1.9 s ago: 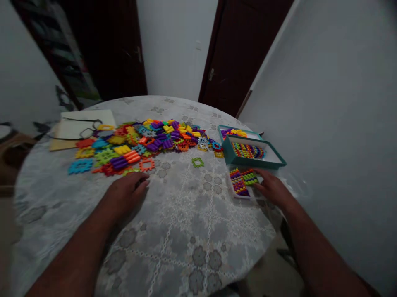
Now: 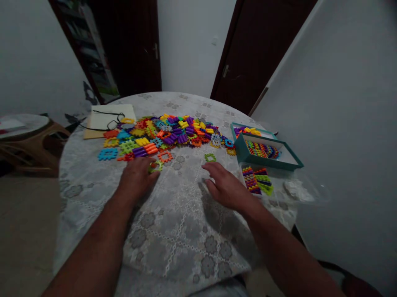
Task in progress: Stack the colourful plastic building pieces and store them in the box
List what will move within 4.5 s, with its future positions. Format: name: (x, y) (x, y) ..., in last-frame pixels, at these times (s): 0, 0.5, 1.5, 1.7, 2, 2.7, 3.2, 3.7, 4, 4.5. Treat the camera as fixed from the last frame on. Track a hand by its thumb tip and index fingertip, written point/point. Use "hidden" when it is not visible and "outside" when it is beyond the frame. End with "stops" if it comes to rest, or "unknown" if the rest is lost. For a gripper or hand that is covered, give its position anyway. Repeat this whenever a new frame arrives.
green square frame piece: (210, 158) (206, 158) (188, 160) (187, 160) (189, 161) (198, 154) (187, 158) stops
lime green square piece: (156, 166) (158, 165) (165, 157) (163, 156) (169, 158) (188, 161) stops
orange square frame piece: (165, 157) (165, 157) (168, 156) (165, 155) (170, 157) (187, 160) stops
left hand: (157, 170)/(155, 161) (157, 171)/(162, 155) (167, 161)/(162, 159) (162, 161)/(158, 157) (169, 163)/(166, 160) (187, 158)/(185, 158) (189, 161)/(187, 162) (187, 164)/(189, 154) (186, 168)/(191, 157) (184, 165)/(187, 157)
right hand: (208, 179)/(201, 167) (206, 162)/(208, 157) (184, 166)/(187, 156) (184, 165)/(187, 154) (186, 165)/(188, 154) (195, 159)/(197, 148) (191, 164)/(189, 153) (194, 162)/(190, 157) (192, 165)/(189, 156) (191, 164)/(189, 156)

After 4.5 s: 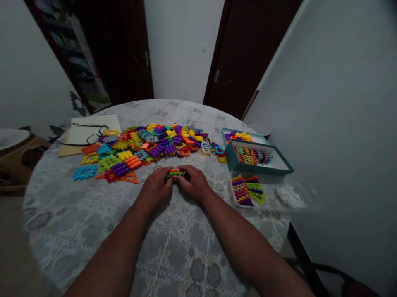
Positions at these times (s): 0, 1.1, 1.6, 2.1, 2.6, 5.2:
left hand: (170, 180)/(174, 170) (175, 185)/(179, 170) (172, 182)/(176, 167) (170, 181)/(173, 167) (169, 182)/(175, 168) (178, 181)/(179, 177)
right hand: (178, 178)/(175, 169) (181, 182)/(176, 176) (179, 179)/(176, 174) (179, 178)/(176, 173) (179, 179)/(174, 173) (256, 168)/(254, 162)

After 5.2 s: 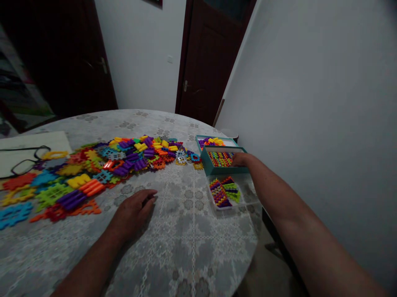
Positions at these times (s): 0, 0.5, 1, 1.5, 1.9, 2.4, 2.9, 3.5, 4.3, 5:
white square piece: (181, 156) (181, 156) (181, 156) (181, 156) (181, 156) (181, 156) (181, 156) (181, 156) (181, 156) (167, 221)
yellow square frame piece: (198, 166) (198, 166) (198, 173) (197, 181) (197, 187) (188, 189) (179, 191) (175, 189) (168, 210) (173, 196)
left hand: (155, 199)/(156, 194) (155, 199)/(157, 195) (153, 201)/(158, 196) (152, 202)/(159, 196) (150, 199)/(154, 186) (152, 196)/(153, 188) (147, 200)/(151, 188) (144, 199)/(145, 186) (149, 196)/(148, 187) (163, 236)/(161, 194)
right hand: (231, 170)/(228, 165) (228, 156)/(231, 155) (181, 149)/(184, 148) (179, 155)/(184, 156) (165, 178)/(173, 172) (181, 190)/(172, 180) (176, 195)/(173, 182) (180, 191)/(173, 185) (172, 205)/(165, 206) (176, 194)/(173, 192)

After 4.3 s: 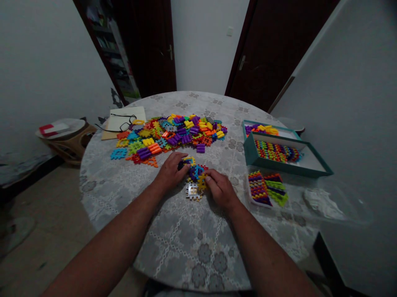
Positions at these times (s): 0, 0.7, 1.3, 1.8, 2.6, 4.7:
yellow square frame piece: (202, 182) (208, 172) (214, 170) (216, 171) (201, 180) (191, 188)
left hand: (189, 165)/(189, 157) (195, 201)/(198, 167) (197, 176)/(198, 163) (203, 195)/(202, 161) (196, 182)/(203, 173) (190, 190)/(191, 186)
right hand: (206, 179)/(200, 178) (211, 170)/(208, 168) (217, 168)/(214, 166) (218, 168)/(216, 167) (200, 180)/(194, 177) (225, 234)/(220, 223)

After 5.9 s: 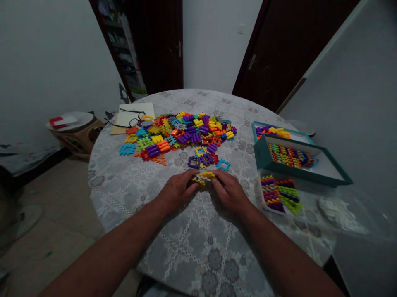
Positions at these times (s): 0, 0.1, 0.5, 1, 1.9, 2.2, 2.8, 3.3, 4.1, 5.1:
white square piece: (202, 178) (201, 179) (201, 178) (190, 176) (192, 177) (193, 178) (188, 171) (198, 177) (199, 179) (202, 178)
blue square frame piece: (223, 165) (223, 165) (223, 165) (223, 165) (223, 165) (223, 165) (223, 165) (223, 165) (221, 164) (205, 173)
yellow square frame piece: (202, 181) (201, 181) (201, 181) (177, 165) (192, 180) (192, 181) (188, 174) (198, 180) (199, 182) (202, 181)
left hand: (196, 185)/(200, 175) (196, 185)/(199, 172) (197, 184)/(201, 170) (176, 167)/(177, 160) (189, 182)/(193, 175) (190, 184)/(193, 177) (186, 175)/(188, 169) (196, 183)/(199, 176) (197, 185)/(201, 174) (196, 184)/(204, 172)
right hand: (214, 181)/(206, 176) (214, 178)/(207, 172) (208, 185)/(200, 175) (203, 186)/(196, 175) (201, 188)/(198, 180) (202, 185)/(202, 182) (204, 180)/(205, 182) (207, 178)/(206, 181) (220, 169)/(222, 159) (210, 174)/(205, 173)

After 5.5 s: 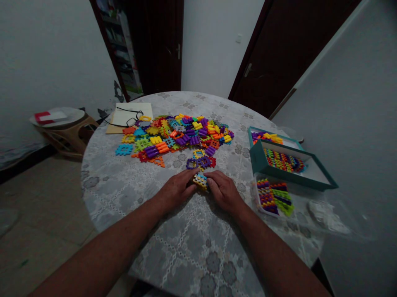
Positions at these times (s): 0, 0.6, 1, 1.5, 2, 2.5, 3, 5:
left hand: (195, 186)/(202, 171) (195, 181)/(198, 169) (198, 185)/(198, 174) (196, 185)/(199, 174) (195, 186)/(200, 174) (193, 184)/(200, 173) (194, 183)/(199, 171) (196, 185)/(196, 180)
right hand: (208, 180)/(202, 177) (198, 185)/(198, 174) stops

